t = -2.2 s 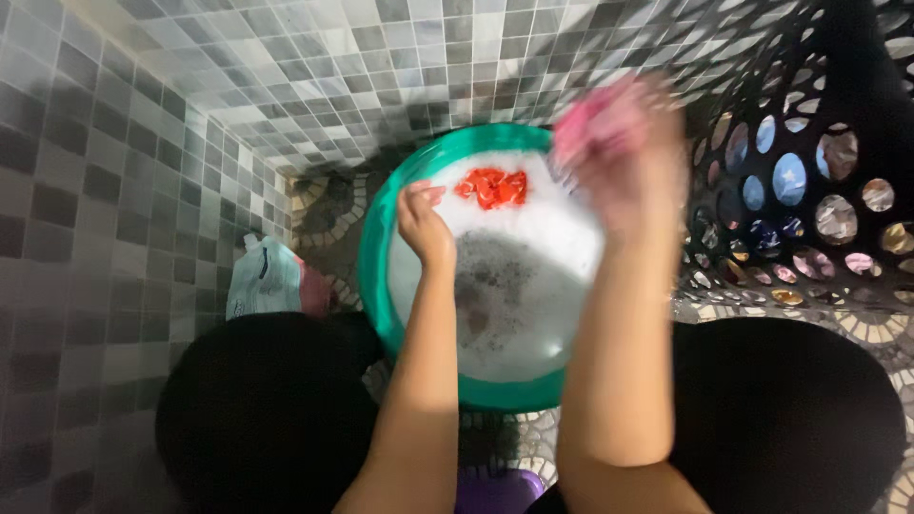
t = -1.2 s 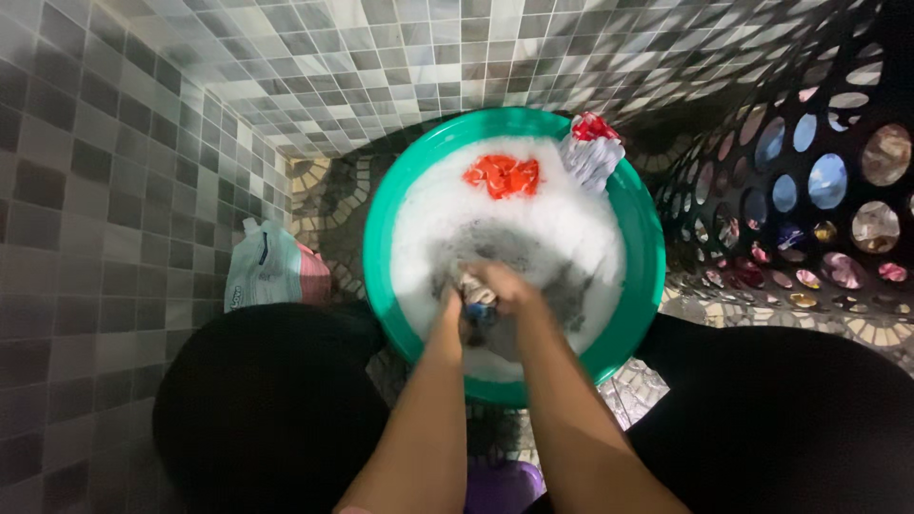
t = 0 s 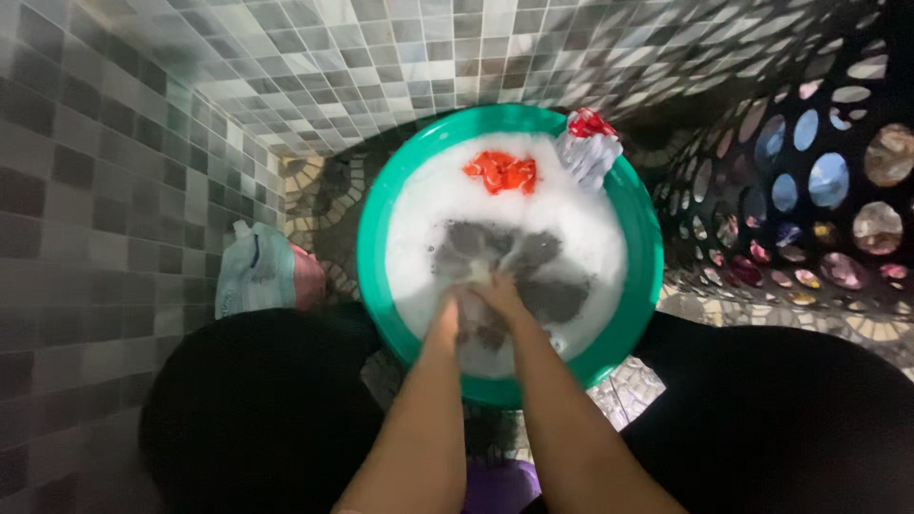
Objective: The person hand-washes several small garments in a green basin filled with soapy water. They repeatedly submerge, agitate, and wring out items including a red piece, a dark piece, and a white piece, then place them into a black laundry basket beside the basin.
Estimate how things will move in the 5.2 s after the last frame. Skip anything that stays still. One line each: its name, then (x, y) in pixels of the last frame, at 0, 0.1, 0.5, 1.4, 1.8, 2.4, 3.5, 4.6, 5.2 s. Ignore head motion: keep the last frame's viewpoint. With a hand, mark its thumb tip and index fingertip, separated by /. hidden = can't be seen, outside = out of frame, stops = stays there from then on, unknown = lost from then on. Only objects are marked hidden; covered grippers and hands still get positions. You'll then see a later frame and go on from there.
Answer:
cream white garment: (476, 280) (457, 295) (484, 250) (481, 314) (451, 268) (457, 269) (454, 277) (492, 241) (425, 286)
left hand: (483, 297)/(468, 289) (472, 278)/(463, 273) (488, 235)/(487, 229) (471, 319)/(466, 296) (453, 254)/(459, 259) (454, 239)/(463, 232) (449, 266)/(448, 262) (492, 257)/(475, 235) (444, 257)/(446, 257)
right hand: (465, 281)/(476, 266) (446, 279)/(450, 273) (484, 230)/(484, 241) (473, 309)/(493, 282) (447, 267)/(457, 259) (430, 255)/(438, 255) (450, 274)/(459, 256) (501, 274)/(519, 240) (436, 268)/(442, 268)

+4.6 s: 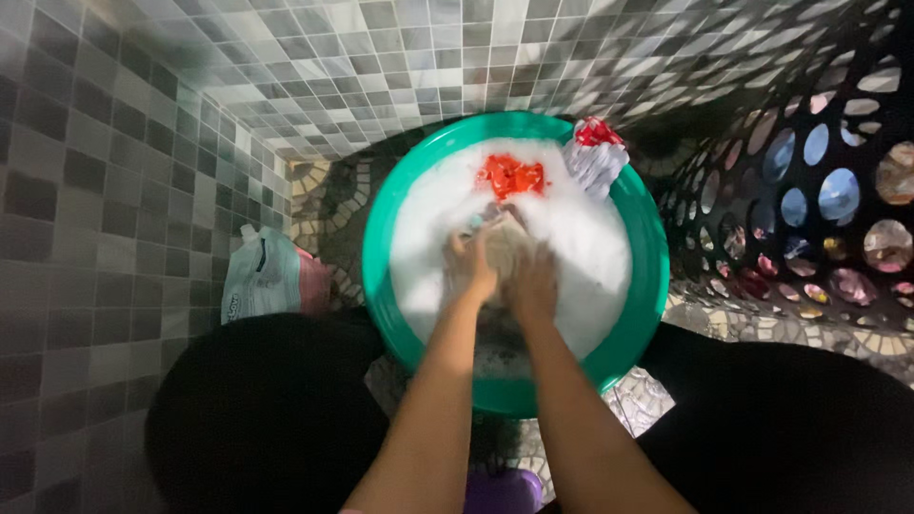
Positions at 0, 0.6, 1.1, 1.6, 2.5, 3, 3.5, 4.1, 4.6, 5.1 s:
cream white garment: (500, 250) (432, 294) (450, 244) (482, 266) (501, 210) (494, 259) (571, 218) (864, 64) (569, 222) (537, 248)
left hand: (500, 266)/(483, 244) (452, 265)/(454, 265) (474, 230)/(486, 233) (492, 261)/(476, 244) (475, 226)/(489, 187) (504, 206)/(505, 223) (455, 224)/(461, 246) (442, 246)/(456, 251) (438, 244)/(447, 242) (457, 262)/(462, 267)
right hand: (508, 283)/(527, 250) (444, 277)/(450, 276) (453, 245)/(459, 249) (532, 262)/(541, 241) (545, 213)/(533, 193) (477, 272)/(478, 270) (454, 272)/(465, 277) (831, 164)/(737, 65) (703, 143)/(692, 129) (490, 281)/(494, 270)

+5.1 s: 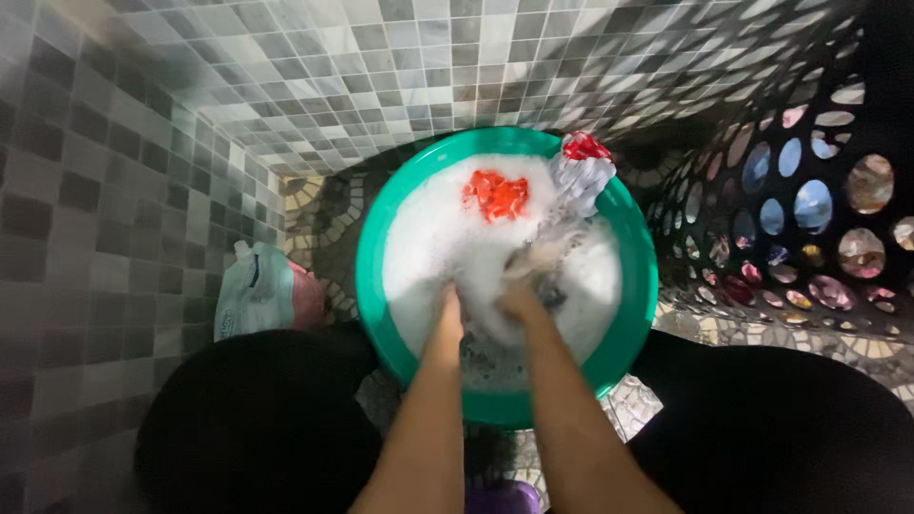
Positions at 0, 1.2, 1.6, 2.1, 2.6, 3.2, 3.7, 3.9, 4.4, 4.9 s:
cream white garment: (534, 261) (476, 277) (535, 238) (753, 93) hidden hidden hidden hidden hidden hidden
left hand: (455, 276)/(460, 281) (480, 213)/(481, 236) (479, 245)/(479, 260) (577, 86)/(565, 86) (514, 187)/(521, 157) (512, 148)/(488, 176) (443, 100)/(430, 150) (354, 78)/(346, 149) (456, 159)/(399, 227) (483, 259)/(474, 233)
right hand: (488, 294)/(492, 283) (457, 276)/(461, 261) (463, 294)/(476, 292) (690, 126)/(773, 100) outside (579, 164)/(598, 176) (684, 86)/(692, 130) (831, 66)/(833, 130) (633, 162)/(638, 192) (505, 337)/(511, 332)

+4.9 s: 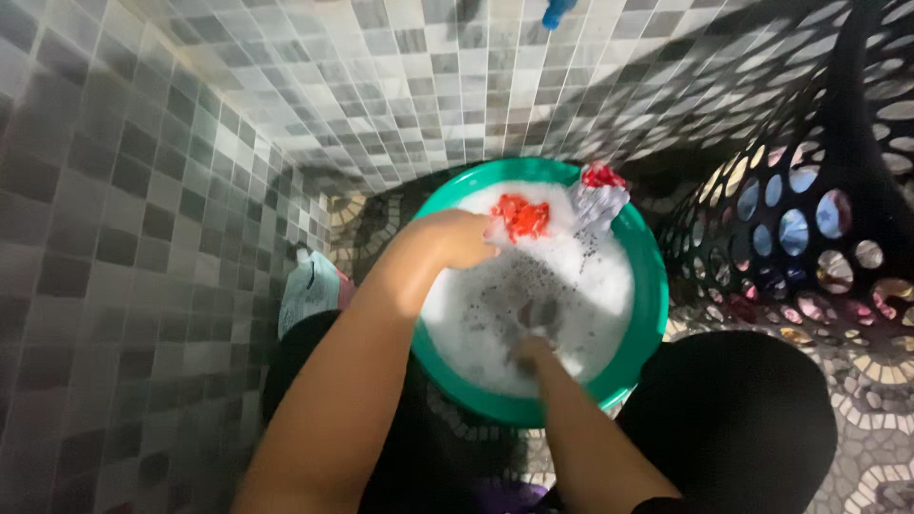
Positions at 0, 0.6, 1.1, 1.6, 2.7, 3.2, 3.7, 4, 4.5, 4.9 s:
gray garment with red heart print: (537, 317) (523, 271) (561, 237) (561, 238) (559, 210) (527, 281) (496, 286) (511, 294) (504, 303) (498, 286)
left hand: (494, 251)/(487, 231) (490, 288)/(510, 252) (488, 225)/(491, 201) (517, 273)/(523, 254) (477, 153)/(464, 152) (470, 237)/(465, 228) (478, 297)/(468, 289) (491, 283)/(481, 284) (479, 277)/(476, 284) (539, 256)/(529, 244)
right hand: (514, 336)/(519, 333) (519, 263)/(536, 244) (601, 228)/(631, 202) (556, 197)/(595, 182) (664, 193)/(655, 186) (593, 254)/(614, 238) (510, 291)/(517, 281) (519, 287)/(536, 281) (523, 283)/(529, 279) (518, 255)/(511, 251)

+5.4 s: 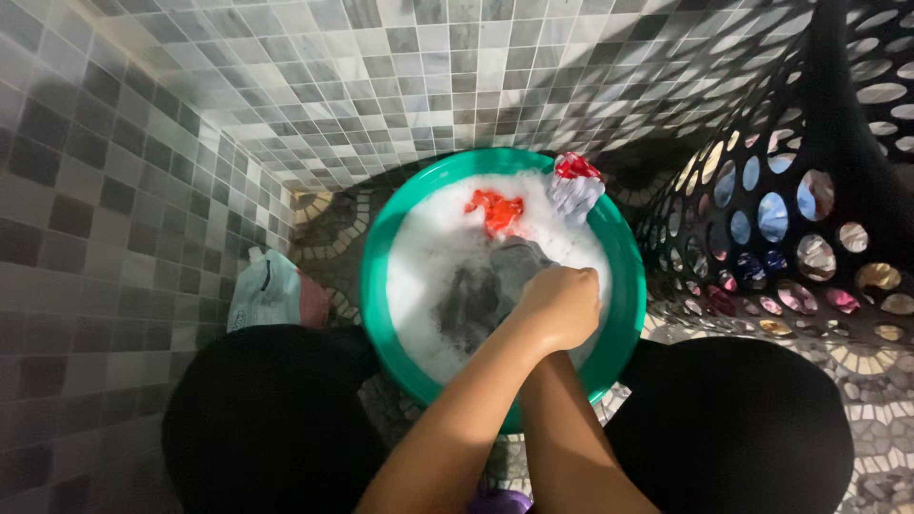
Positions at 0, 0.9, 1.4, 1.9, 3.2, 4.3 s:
gray garment with red heart print: (507, 278) (476, 232) (551, 215) (537, 237) (502, 215) (509, 235)
left hand: (589, 303)/(585, 296) (421, 201)/(414, 207) (506, 281)/(498, 275) (446, 199)/(448, 194) (502, 226)/(485, 222) (503, 269)/(499, 227)
right hand: (520, 241)/(510, 237) (512, 195)/(501, 202) (636, 165)/(623, 164) (640, 201)/(636, 205) (493, 221)/(497, 217) (549, 194)/(550, 179)

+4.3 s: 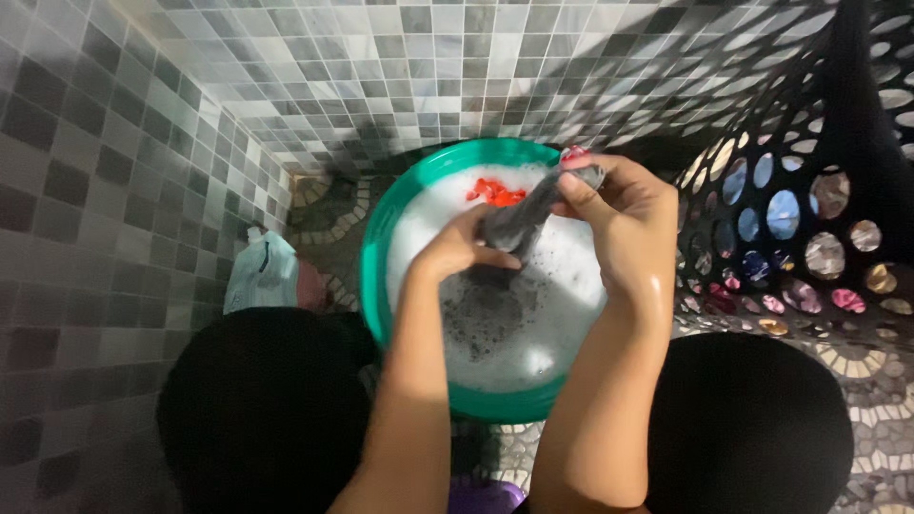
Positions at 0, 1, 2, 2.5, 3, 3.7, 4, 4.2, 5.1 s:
gray garment with red heart print: (521, 221) (500, 233) (549, 220) (513, 234) (483, 261) (487, 250) (508, 256) (521, 269) (489, 293)
left hand: (511, 257)/(507, 216) (507, 252)/(488, 185) (533, 162)/(512, 177) (534, 184)/(512, 182) (552, 203)/(517, 216) (471, 227)/(454, 210) (457, 240)/(451, 208) (462, 230)/(461, 197) (455, 296)/(443, 300)
right hand: (568, 179)/(569, 164) (516, 230)/(516, 236) (591, 196)/(593, 205) (556, 240)/(576, 205) (513, 287)/(497, 271) (556, 253)/(563, 212) (573, 256)/(591, 238) (595, 243)/(612, 220) (500, 289)/(509, 284)

